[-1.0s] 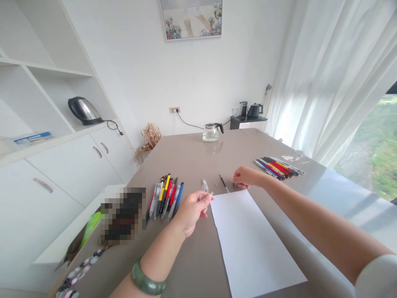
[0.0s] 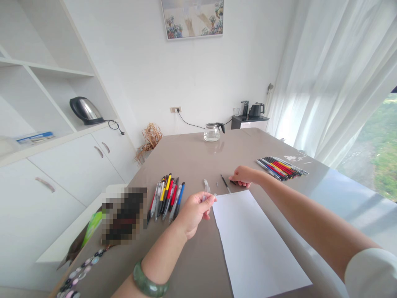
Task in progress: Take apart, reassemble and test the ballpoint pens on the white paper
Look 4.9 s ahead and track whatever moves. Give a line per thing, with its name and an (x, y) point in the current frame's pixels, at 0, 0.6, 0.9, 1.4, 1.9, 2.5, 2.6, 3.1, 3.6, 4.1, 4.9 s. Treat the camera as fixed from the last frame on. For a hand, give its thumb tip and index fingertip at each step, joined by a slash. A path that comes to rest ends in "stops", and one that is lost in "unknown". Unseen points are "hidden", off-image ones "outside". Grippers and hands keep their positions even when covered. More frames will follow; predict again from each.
clear upper pen barrel: (210, 198) (213, 199) (213, 199) (211, 199) (211, 199) (211, 194) (212, 199) (244, 170) (255, 178) (251, 174) (252, 175)
small white pen plunger: hidden (220, 198) (219, 196) (232, 186) (240, 181) stops
left hand: (214, 197)/(216, 202) (219, 198)/(220, 204) (221, 199)/(221, 206) (216, 197)/(218, 204) (216, 197)/(219, 203) (218, 199)/(219, 205) (221, 203)/(221, 207) (231, 225)/(231, 211) (237, 257)/(239, 224) unknown
right hand: (229, 180)/(238, 184) (225, 198)/(223, 200) (225, 197)/(224, 201) (242, 181)/(246, 181) (240, 180)/(244, 182) (227, 183)/(230, 189) (220, 197)/(219, 200) (245, 169)/(246, 173) (255, 173)/(257, 175) (253, 179)/(256, 178) (238, 208)/(247, 214)

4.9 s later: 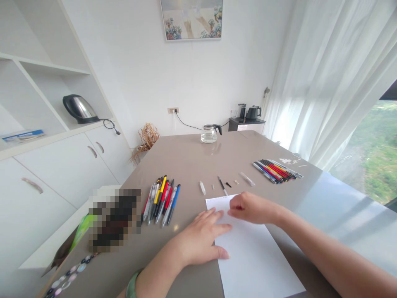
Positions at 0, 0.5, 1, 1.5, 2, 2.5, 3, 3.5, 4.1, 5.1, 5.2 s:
clear upper pen barrel: (247, 179) (247, 179) (247, 179) (247, 179) (247, 179) (250, 178) (252, 179) (220, 205) stops
right hand: (233, 211)/(242, 218) (234, 218)/(244, 225) (235, 220)/(244, 226) (238, 223)/(248, 228) (261, 175)/(261, 180) (254, 182)/(257, 186) (259, 184)/(261, 187) (231, 216)/(228, 219) (228, 220)/(229, 223) stops

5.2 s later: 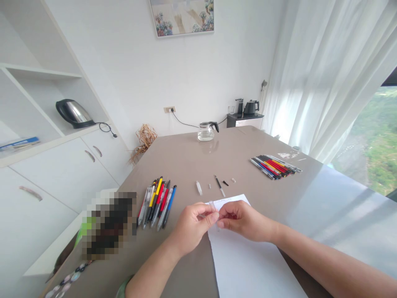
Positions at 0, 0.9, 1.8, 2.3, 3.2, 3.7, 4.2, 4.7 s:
clear upper pen barrel: (213, 209) (206, 204) (214, 208) (213, 209) (202, 206) (202, 207) (209, 206) (209, 208)
black pen push button: (225, 183) (225, 183) (225, 183) (225, 183) (224, 183) (222, 186) (219, 190) (215, 198)
small white pen plunger: (234, 180) (232, 181) (218, 201) (216, 203) hidden hidden hidden hidden
left hand: (218, 214)/(222, 214) (208, 207)/(212, 202) (216, 213)/(220, 210) (215, 213)/(219, 209) (204, 202)/(208, 200) (204, 203)/(209, 201) (212, 211)/(214, 205) (212, 212)/(214, 205)
right hand: (221, 223)/(222, 227) (232, 182)/(234, 182) (224, 203)/(220, 203) (223, 204)/(219, 203) (228, 183)/(229, 183) (228, 178)/(229, 180) (224, 191)/(221, 186) (221, 198)/(219, 198)

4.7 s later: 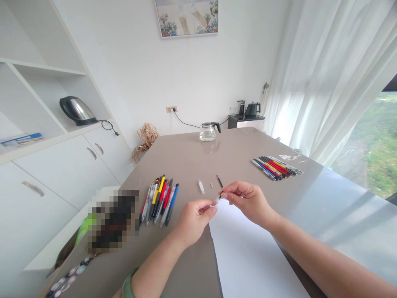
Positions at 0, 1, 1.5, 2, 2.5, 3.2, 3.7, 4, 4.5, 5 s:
clear upper pen barrel: (213, 205) (212, 206) (211, 208) (204, 205) (202, 204) (209, 204) (210, 206) (208, 215) stops
black ink refill: (220, 182) (220, 182) (220, 182) (220, 182) (218, 181) (225, 185) (223, 190) (217, 198) (218, 198) (216, 195)
left hand: (217, 209)/(218, 203) (217, 207)/(221, 207) (214, 203)/(218, 203) (204, 195)/(210, 197) (201, 195)/(207, 195) (215, 208)/(215, 205) (215, 207)/(216, 205) (214, 206)/(218, 213) (213, 206)/(217, 211) (213, 207)/(217, 209)
right hand: (226, 195)/(224, 196) (225, 197)/(221, 201) (227, 193)/(223, 194) (233, 180)/(232, 183) (227, 186)/(223, 183) (236, 180)/(237, 182) (229, 189)/(229, 192) (224, 195)/(224, 202) (224, 194)/(222, 203) (219, 197)/(216, 204)

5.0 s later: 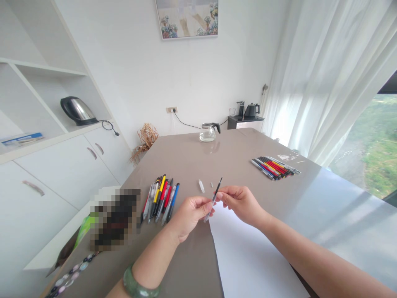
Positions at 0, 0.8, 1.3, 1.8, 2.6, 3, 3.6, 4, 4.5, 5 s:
clear upper pen barrel: (208, 212) (197, 203) (201, 205) (208, 208) (208, 209) (207, 209) (206, 207) (191, 194) (192, 196) (203, 205)
black ink refill: (216, 191) (188, 181) (195, 185) (215, 188) (215, 188) (212, 188) (212, 188) (187, 173) (183, 175) (206, 185)
small metal pen spring: (212, 185) (213, 174) (214, 168) (223, 167) (219, 173) (216, 178) (214, 179) (190, 162) (192, 163) (213, 174)
frosted pen grip section: (202, 186) (202, 186) (202, 186) (202, 186) (202, 186) (202, 186) (202, 186) (202, 186) (200, 183) (229, 154)
left hand: (213, 204)/(217, 207) (199, 192)/(204, 192) (203, 194)/(208, 197) (212, 201)/(216, 207) (212, 201)/(215, 207) (211, 200)/(214, 209) (209, 198)/(213, 202) (192, 187)/(195, 184) (193, 187)/(197, 186) (207, 196)/(211, 203)
right hand: (219, 194)/(216, 202) (209, 185)/(214, 184) (216, 170)/(215, 172) (227, 165)/(227, 167) (222, 174)/(221, 174) (219, 177)/(217, 179) (218, 178)/(214, 178) (209, 183)/(214, 186) (201, 186)/(206, 187) (231, 157)/(229, 160)

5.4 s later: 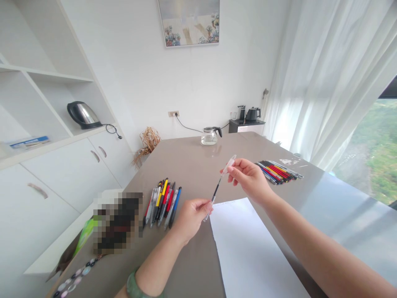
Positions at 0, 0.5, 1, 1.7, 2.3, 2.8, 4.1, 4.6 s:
clear upper pen barrel: (208, 211) (207, 210) (206, 205) (205, 204) (204, 203) (204, 203) (206, 206) (207, 207)
frosted pen grip section: (229, 164) (215, 186) (222, 191) stops
left hand: (213, 203)/(216, 208) (212, 202)/(215, 208) (211, 203)/(214, 206) (209, 203)/(210, 203) (208, 202)/(210, 203) (208, 202)/(210, 203) (210, 205)/(211, 205) (212, 207)/(213, 207)
right hand: (230, 168)/(229, 171) (217, 188)/(218, 189) (222, 194)/(221, 196) (227, 186)/(228, 194) (228, 186)/(230, 194) (228, 187)/(226, 190) (228, 188)/(229, 194) (227, 190)/(227, 193)

